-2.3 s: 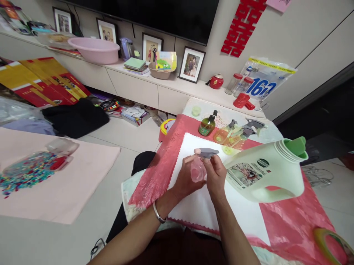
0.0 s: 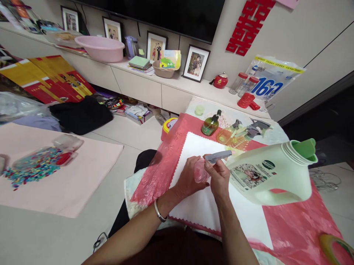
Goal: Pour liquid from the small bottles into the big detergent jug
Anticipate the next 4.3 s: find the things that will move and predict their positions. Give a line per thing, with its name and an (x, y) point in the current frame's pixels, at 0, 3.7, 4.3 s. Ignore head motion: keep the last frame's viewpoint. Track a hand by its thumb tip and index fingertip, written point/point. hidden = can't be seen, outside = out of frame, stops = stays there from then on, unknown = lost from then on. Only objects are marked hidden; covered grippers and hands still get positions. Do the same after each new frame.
pink spray bottle with grey trigger: (202, 169) (209, 172) (210, 173)
left hand: (209, 183)/(203, 159) (217, 170)/(212, 164) (218, 173)/(212, 163)
right hand: (205, 163)/(205, 157) (202, 174)/(204, 176) (202, 176)/(204, 180)

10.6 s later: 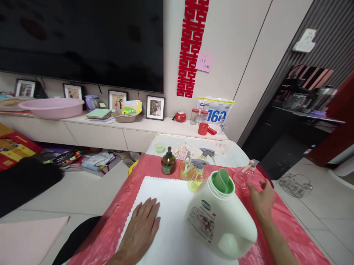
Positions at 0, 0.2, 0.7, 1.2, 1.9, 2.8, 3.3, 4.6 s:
yellow spray bottle with grey trigger: (204, 159) (204, 159) (203, 159) (180, 144) (140, 225) (148, 222) stops
left hand: (156, 216)/(160, 205) (155, 216)/(160, 205) (155, 216)/(160, 205) (154, 215)/(159, 205) (150, 254)/(145, 200) (156, 242)/(151, 209) stops
right hand: (252, 180)/(265, 179) (247, 173)/(247, 168) (206, 151)/(212, 153) (224, 123)/(224, 120) (138, 215)/(147, 208) (139, 215)/(154, 195) (142, 213)/(146, 203) (138, 212)/(144, 199)

